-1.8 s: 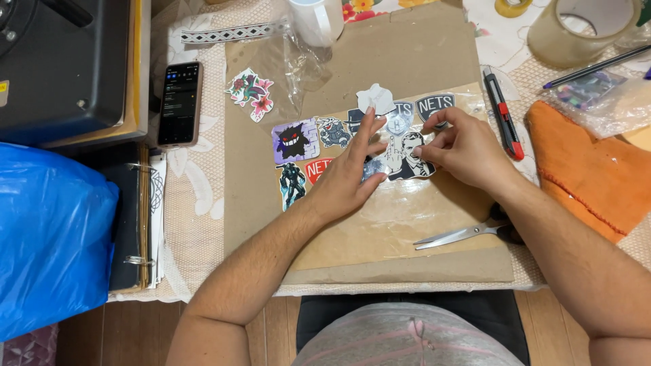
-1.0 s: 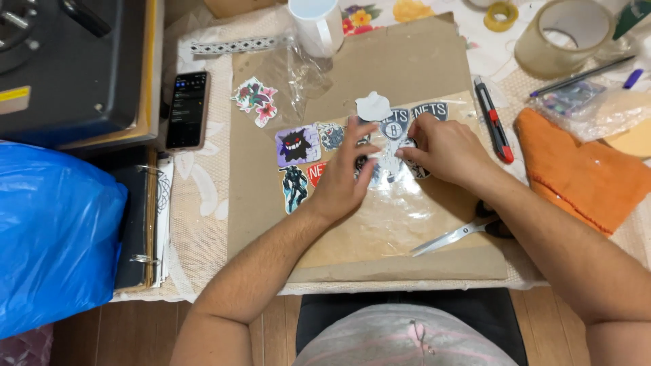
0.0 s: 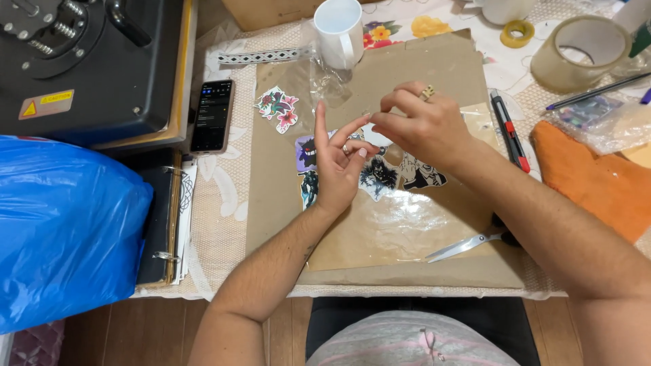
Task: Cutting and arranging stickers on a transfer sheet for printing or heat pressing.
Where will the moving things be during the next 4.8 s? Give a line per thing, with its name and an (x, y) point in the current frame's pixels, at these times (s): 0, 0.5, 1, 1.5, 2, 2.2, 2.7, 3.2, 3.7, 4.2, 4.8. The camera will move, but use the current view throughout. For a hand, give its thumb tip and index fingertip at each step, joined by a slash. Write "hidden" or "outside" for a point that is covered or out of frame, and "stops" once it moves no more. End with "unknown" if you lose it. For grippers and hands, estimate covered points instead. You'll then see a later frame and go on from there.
black-and-white lion sticker with white back: (376, 134) (382, 132) (379, 133) (386, 121) (399, 166) (402, 168) (399, 167) (401, 166) (404, 168) (446, 121) (466, 158)
left hand: (363, 150)/(317, 106) (355, 145)/(310, 103) (379, 148)/(341, 100) (381, 138)/(331, 92) (380, 173)/(354, 129) (380, 175)/(358, 132) (380, 177)/(353, 128) (382, 177)/(354, 126) (393, 175)/(365, 128) (373, 146)/(360, 122) (391, 168)/(373, 127)
right hand: (374, 121)/(376, 122) (391, 110)/(387, 107) (393, 137)/(389, 97) (399, 115)/(406, 81) (409, 192)/(413, 167) (408, 191)/(411, 170) (408, 190)/(411, 169) (406, 190)/(406, 171) (427, 183)/(418, 173) (456, 124)/(467, 89) (480, 155)/(482, 132)

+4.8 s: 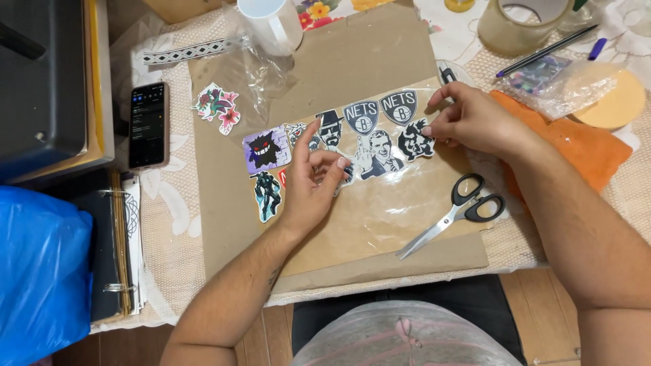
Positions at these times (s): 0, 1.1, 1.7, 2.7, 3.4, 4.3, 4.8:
black-handled scissors: (455, 213) (455, 213) (455, 213) (443, 224) (475, 178) (421, 131) (393, 147)
long patterned sticker strip with white back: (189, 52) (189, 52) (216, 54) (336, 173) (354, 169) (348, 162) (345, 167)
left hand: (340, 162)/(316, 120) (278, 132)/(250, 97) (175, 73)/(189, 18) (296, 188)/(306, 139) (348, 198)/(362, 165) (309, 155)/(292, 126) (352, 166)/(350, 163)
right hand: (432, 135)/(432, 109) (403, 130)/(429, 116) (405, 133)/(425, 118) (456, 210)/(429, 204) (467, 226)/(459, 188) (379, 163)/(402, 160) (372, 170)/(383, 163)

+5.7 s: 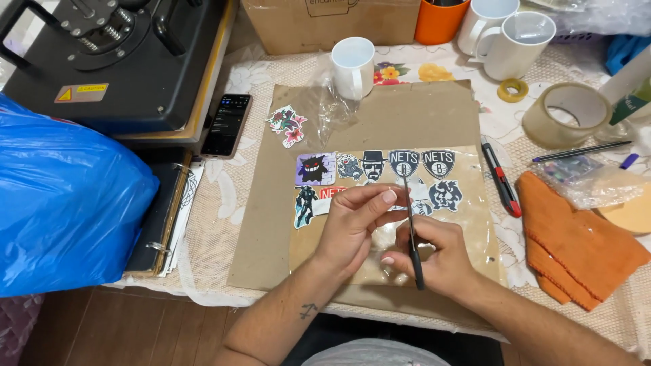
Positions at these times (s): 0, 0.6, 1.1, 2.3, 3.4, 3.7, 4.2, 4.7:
black-handled scissors: (412, 229) (412, 227) (409, 207) (421, 253) stops
long patterned sticker strip with white back: (371, 200) (372, 201) (380, 199) (348, 204) (330, 211) (341, 209) (380, 224) (380, 224)
left hand: (394, 195)/(398, 189) (391, 188)/(396, 184) (370, 175)/(335, 121) (331, 206)/(306, 160) (311, 228)/(297, 181) (309, 230)/(296, 181) (311, 256)/(323, 195) (355, 255)/(381, 205)
right hand: (383, 256)/(404, 250) (386, 245)/(406, 244) (407, 224)/(415, 211) (352, 218)/(352, 198) (323, 210)/(336, 209) (343, 207)/(356, 199) (351, 184)/(349, 179) (386, 205)/(382, 194)

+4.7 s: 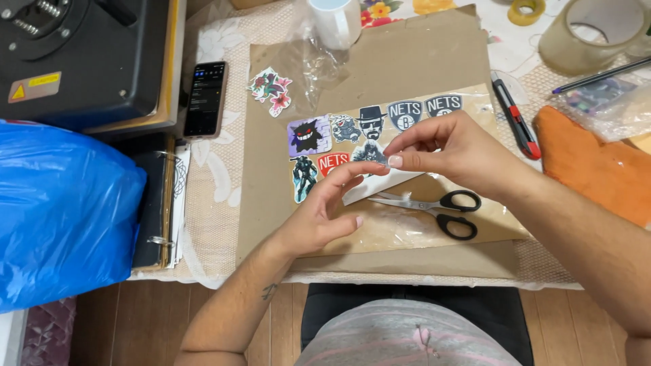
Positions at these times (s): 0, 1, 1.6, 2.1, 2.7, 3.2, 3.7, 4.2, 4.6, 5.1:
long patterned sticker strip with white back: (389, 182) (433, 160) (432, 160) (432, 158) (403, 175) stops
thin piece of clear tape: hidden hidden hidden hidden hidden hidden hidden outside outside (419, 78)
left hand: (362, 223)/(384, 165) (416, 184)/(425, 174) (417, 186)/(424, 174) (415, 186)/(422, 176) (349, 33)/(346, 15) (364, 36)/(348, 13) (367, 38)/(347, 13) (369, 38)/(346, 10) (318, 9)/outside (417, 76)/(414, 65)
right hand: (390, 164)/(384, 152) (452, 144)/(453, 145) (453, 154)/(459, 151) (456, 142)/(485, 140) (375, 36)/(377, 40) outside outside outside outside (424, 99)/(427, 74)

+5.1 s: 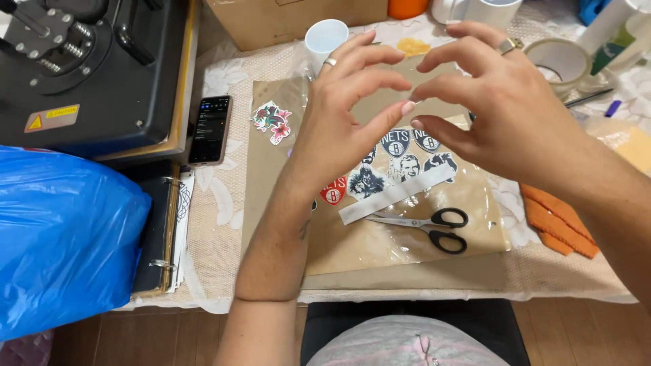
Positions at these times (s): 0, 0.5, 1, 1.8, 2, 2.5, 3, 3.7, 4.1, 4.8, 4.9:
long patterned sticker strip with white back: (397, 193) (397, 193) (397, 193) (397, 193) (397, 193) (397, 193) (391, 198) (403, 199) (409, 192) (409, 187) (409, 186)
thin piece of clear tape: (412, 104) (417, 100) (427, 100) (431, 97) (390, 109) (285, 137) hidden hidden hidden hidden hidden
left hand: (411, 101)/(408, 92) (401, 93)/(403, 94) (397, 102)/(397, 96) (360, 80)/(341, 43) (241, 67)/(220, 52) (358, 167)/(355, 149) (274, 229)/(242, 218) (325, 164)/(327, 151) (334, 137)/(327, 127) (242, 149)/(213, 147) (245, 143)/(219, 119)
right hand: (417, 122)/(418, 100) (429, 126)/(430, 115) (446, 111)/(456, 88) (460, 85)/(470, 82) (584, 82)/(573, 68) (540, 94)/(546, 80) (436, 200)/(416, 170) (439, 196)/(426, 163) (450, 183)/(443, 149) (451, 175)/(443, 148) (451, 174)/(445, 148)

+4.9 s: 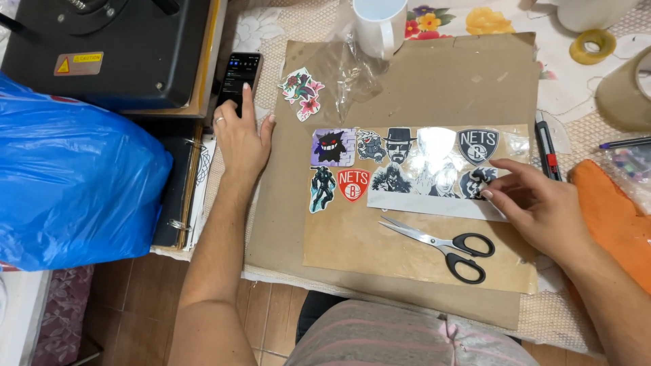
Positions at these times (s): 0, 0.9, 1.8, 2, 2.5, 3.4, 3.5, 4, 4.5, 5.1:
black-handled scissors: (441, 244) (441, 244) (441, 244) (441, 244) (441, 244) (441, 244) (441, 244) (441, 244) (449, 252) (480, 244)
long patterned sticker strip with white back: (435, 204) (463, 224) stops
thin piece of clear tape: hidden (461, 194) (465, 207) (465, 203) (459, 209) (468, 211) (474, 211) (476, 196) (451, 190) (473, 205)
left hand: (270, 115)/(245, 85) (428, 211)/(435, 215) (436, 215)/(439, 220) (433, 204)/(436, 165) (438, 200)/(443, 190) (455, 236)/(469, 186) (463, 221)/(469, 203) (455, 196)/(460, 194) (433, 190)/(439, 179) (457, 207)/(454, 198)
right hand: (489, 195)/(490, 165) (494, 195)/(480, 199) (487, 220)/(488, 211) (478, 235)/(490, 207) (488, 217)/(485, 214) (488, 218)/(491, 213) (489, 218)/(493, 211) (495, 205)/(497, 181) (461, 267)/(457, 247) (442, 278)/(470, 260)

